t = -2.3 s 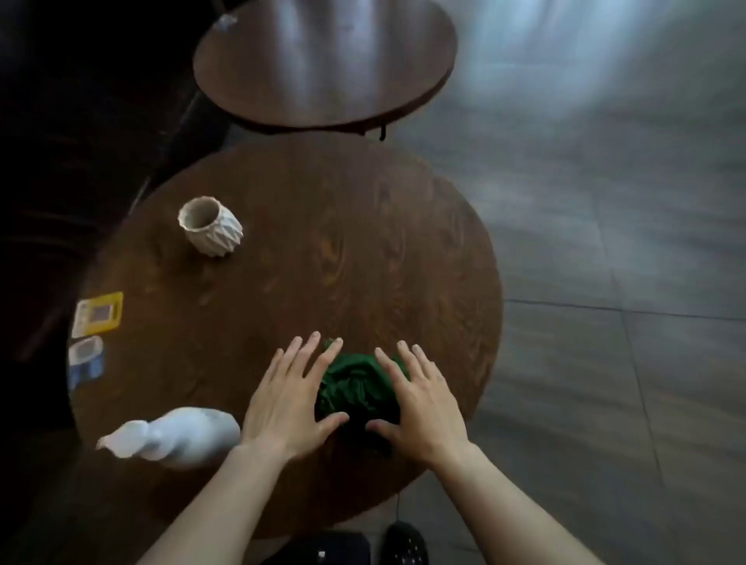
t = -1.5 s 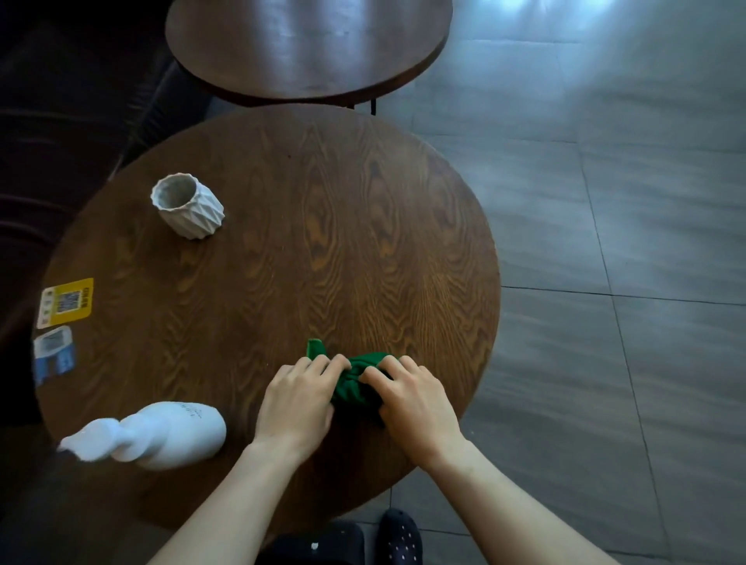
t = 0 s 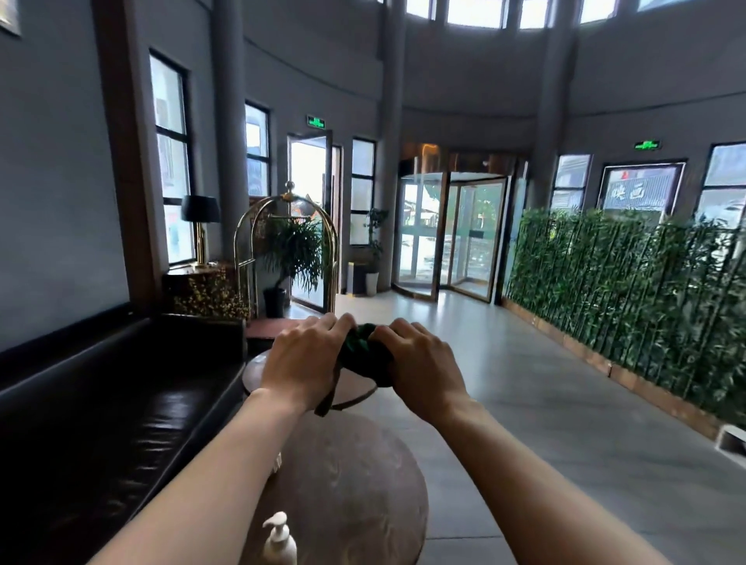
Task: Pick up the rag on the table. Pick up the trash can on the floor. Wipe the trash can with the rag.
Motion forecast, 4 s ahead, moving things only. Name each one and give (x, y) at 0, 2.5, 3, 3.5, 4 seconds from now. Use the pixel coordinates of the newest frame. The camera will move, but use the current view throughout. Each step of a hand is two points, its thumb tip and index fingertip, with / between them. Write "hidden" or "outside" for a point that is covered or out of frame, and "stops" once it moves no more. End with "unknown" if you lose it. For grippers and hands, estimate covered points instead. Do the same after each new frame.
green rag: (364, 354) hidden hidden outside outside

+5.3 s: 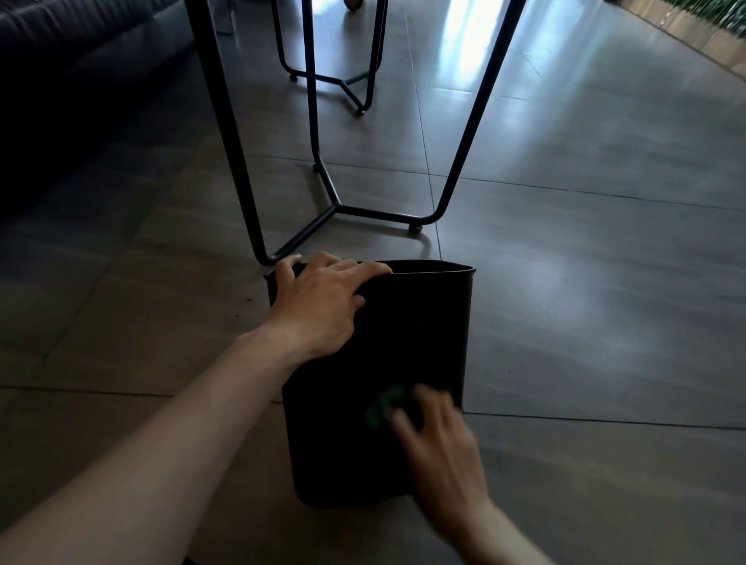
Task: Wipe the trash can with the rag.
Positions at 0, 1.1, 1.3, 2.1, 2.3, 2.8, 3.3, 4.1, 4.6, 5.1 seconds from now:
green rag: (394, 412) (436, 452) (617, 415) (484, 328) (448, 283) (330, 317) (353, 285) (348, 433) (357, 405) (355, 401)
black trash can: (371, 379) (375, 382) (372, 400) (366, 407) (355, 400) (321, 382) (313, 378) (316, 370) (320, 370) (322, 370)
left hand: (359, 290)/(388, 261) (362, 292)/(392, 270) (354, 304)/(387, 291) (287, 282)/(313, 283) (319, 266)/(355, 230) (303, 285)/(326, 231) (289, 283)/(316, 232) (288, 287)/(313, 233) (290, 289)/(314, 235) (295, 287)/(320, 233)
right hand: (399, 445)/(393, 409) (435, 462)/(429, 434) (630, 366)/(560, 360) (445, 339)/(466, 324) (410, 285)/(418, 273) (300, 360)/(311, 314) (324, 317)/(311, 277) (302, 481)/(280, 467) (316, 450)/(297, 437) (314, 448)/(296, 434)

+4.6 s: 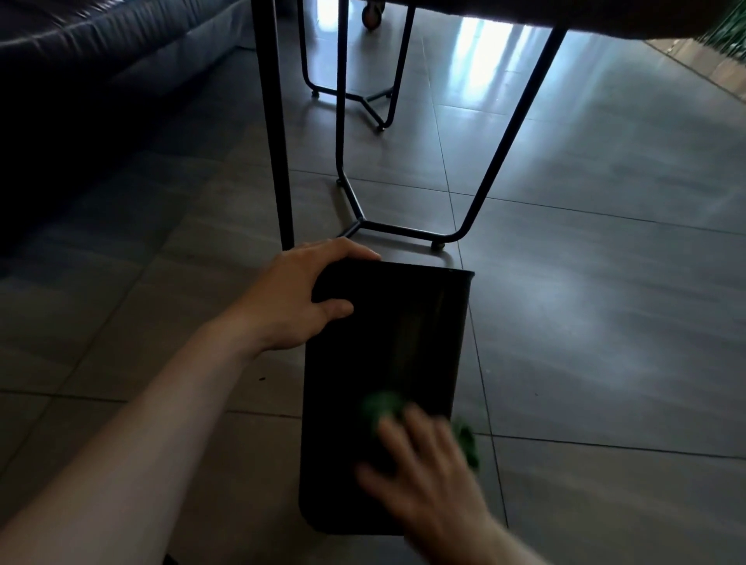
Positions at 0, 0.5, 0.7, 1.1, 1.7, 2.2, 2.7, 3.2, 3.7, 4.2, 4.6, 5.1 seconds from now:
green rag: (408, 429) (406, 424) (397, 404) (397, 464) (419, 373) (480, 432) (490, 319) (490, 336) (459, 319) (404, 353) (416, 398) (427, 457)
black trash can: (380, 394) (383, 394) (387, 394) (388, 391) (387, 397) (387, 399) (357, 409) (376, 401) (391, 424) (389, 429) (392, 418) (401, 406)
left hand: (349, 310)/(377, 259) (355, 309)/(383, 257) (363, 312)/(390, 261) (365, 311)/(393, 259) (367, 313)/(394, 263) (356, 313)/(382, 265) (305, 322)/(321, 298) (284, 296)/(305, 284) (380, 358)/(413, 301) (347, 347)/(392, 309) (350, 348)/(385, 305) (355, 343)/(390, 302)
right hand: (368, 473)/(350, 459) (366, 471)/(350, 456) (379, 449)/(362, 432) (377, 502)/(367, 504) (407, 413)/(397, 398) (483, 461)/(472, 456) (487, 338)/(468, 284) (456, 350)/(451, 318) (438, 328)/(435, 297) (370, 400)/(364, 367) (396, 449)/(368, 431) (380, 490)/(356, 477)

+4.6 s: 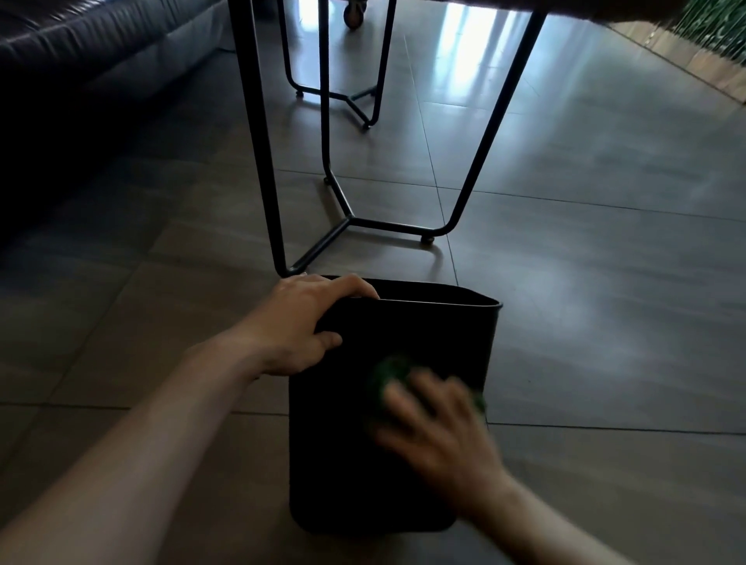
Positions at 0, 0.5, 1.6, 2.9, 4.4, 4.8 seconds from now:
green rag: (408, 387) (422, 445) (418, 314) (425, 363) (550, 396) (485, 339)
black trash can: (385, 405) (393, 393) (393, 394) (404, 392) (391, 408) (373, 400)
left hand: (340, 338)/(373, 295) (345, 334)/(378, 291) (346, 329)/(379, 287) (352, 332)/(383, 286) (316, 292)/(349, 272) (378, 303)/(394, 254)
right hand: (390, 437)/(362, 420) (376, 479)/(351, 468) (407, 346)/(404, 315) (422, 390)/(413, 369) (470, 337)/(472, 328) (433, 276)/(439, 248)

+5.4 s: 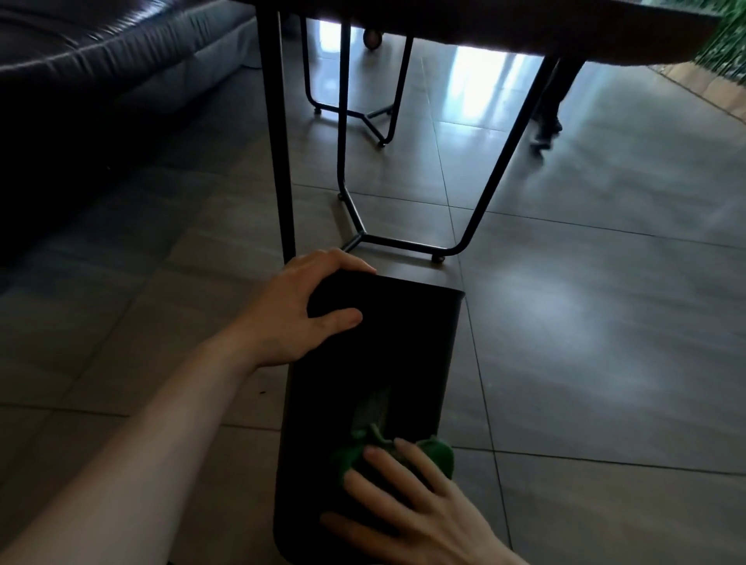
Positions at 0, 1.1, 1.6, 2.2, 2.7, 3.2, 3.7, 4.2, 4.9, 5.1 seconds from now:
green rag: (385, 460) (423, 370) (394, 447) (410, 435) (397, 415) (410, 443) (421, 418) (437, 364) (557, 416) (526, 401)
black trash can: (365, 414) (377, 427) (378, 423) (385, 423) (392, 421) (397, 420) (399, 422) (403, 419) (393, 438) (373, 429)
left hand: (359, 313)/(370, 272) (352, 325)/(359, 288) (353, 325)/(359, 286) (365, 325)/(377, 285) (368, 320)/(380, 281) (373, 321)/(384, 284) (374, 323)/(384, 283) (376, 322)/(387, 283) (347, 361)/(376, 330) (305, 346)/(323, 322)
right hand: (357, 531)/(323, 504) (399, 343)/(434, 312) (354, 499)/(338, 443) (373, 489)/(340, 463) (386, 460)/(364, 432) (391, 492)/(371, 465) (404, 459)/(389, 431) (425, 395)/(423, 353) (550, 363)/(528, 395) (511, 354)/(487, 375)

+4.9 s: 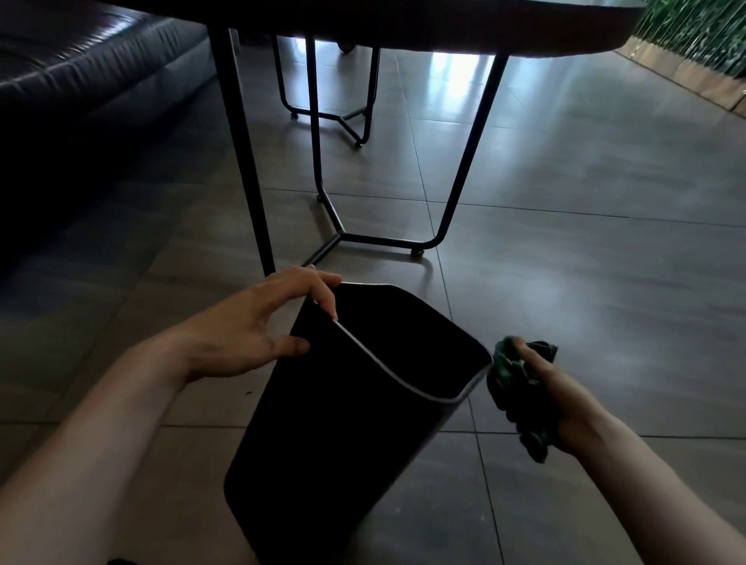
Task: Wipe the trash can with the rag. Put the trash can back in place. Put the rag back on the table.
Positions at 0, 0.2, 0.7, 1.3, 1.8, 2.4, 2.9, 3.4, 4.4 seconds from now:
green rag: (521, 390) (492, 378) (485, 396) (535, 372) (578, 404) outside hidden hidden outside
black trash can: (350, 414) (339, 410) (346, 387) (405, 370) (402, 367) (417, 352) stops
left hand: (310, 349)/(333, 317) (270, 337)/(284, 313) (237, 276)/(265, 302) (312, 303)/(326, 305) (314, 303)/(309, 316) unknown
right hand: (510, 341)/(496, 374) (474, 335)/(456, 358) (449, 343)/(437, 352) (507, 325)/(503, 324) (551, 344)/(550, 343) outside unknown

